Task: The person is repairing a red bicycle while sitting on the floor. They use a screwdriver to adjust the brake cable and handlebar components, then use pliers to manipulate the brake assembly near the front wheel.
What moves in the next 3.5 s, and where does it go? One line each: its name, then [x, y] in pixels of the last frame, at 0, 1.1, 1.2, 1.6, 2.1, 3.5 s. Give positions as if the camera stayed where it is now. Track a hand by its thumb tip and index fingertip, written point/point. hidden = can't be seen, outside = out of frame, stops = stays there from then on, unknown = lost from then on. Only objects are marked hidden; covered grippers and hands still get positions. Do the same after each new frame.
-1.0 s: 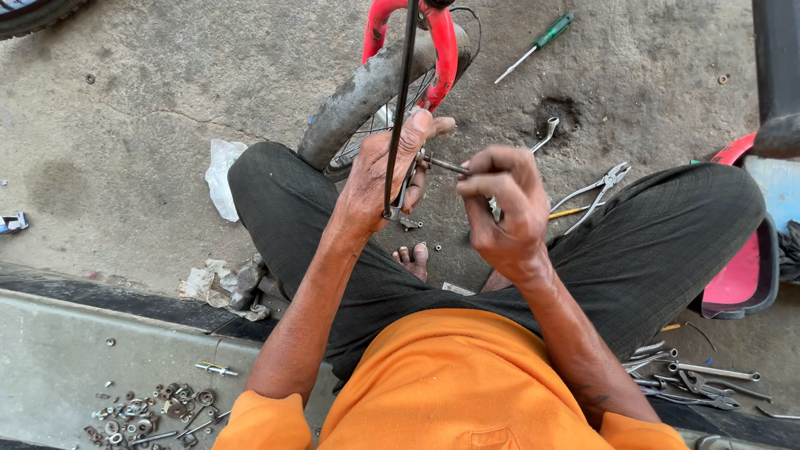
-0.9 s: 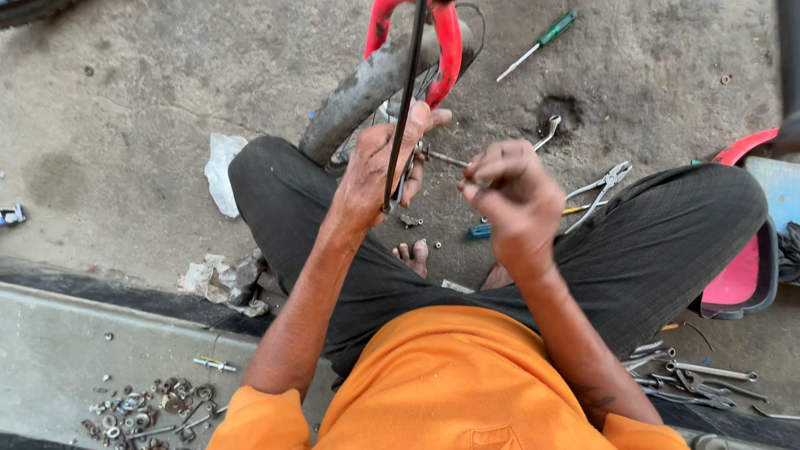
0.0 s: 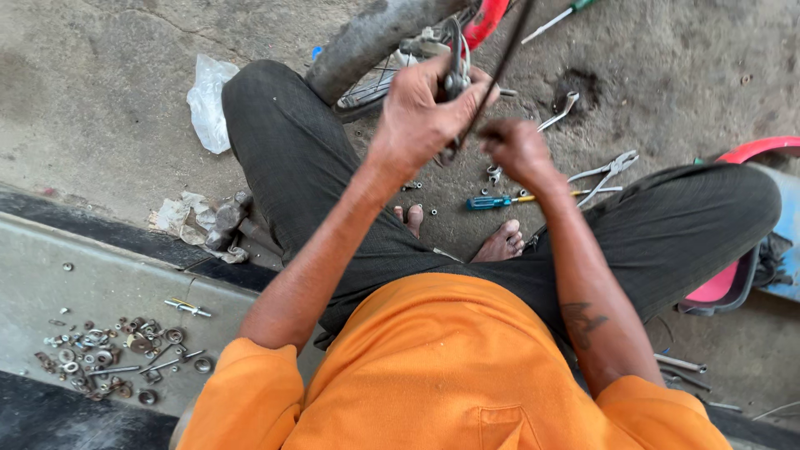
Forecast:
metal bicycle brake caliper with cable: [454, 77] [393, 81] [369, 105] [371, 105] [368, 94] [355, 82]
left hand: [491, 82]/[484, 84] [387, 72]/[385, 37] [339, 107]/[309, 85] [110, 244]/[117, 235] [138, 291]/[99, 300] [47, 333]/[46, 341]
right hand: [483, 140]/[478, 129] [410, 70]/[413, 59] [409, 80]/[410, 73] [388, 79]/[383, 76] [377, 68]/[375, 71] [366, 61]/[360, 58]

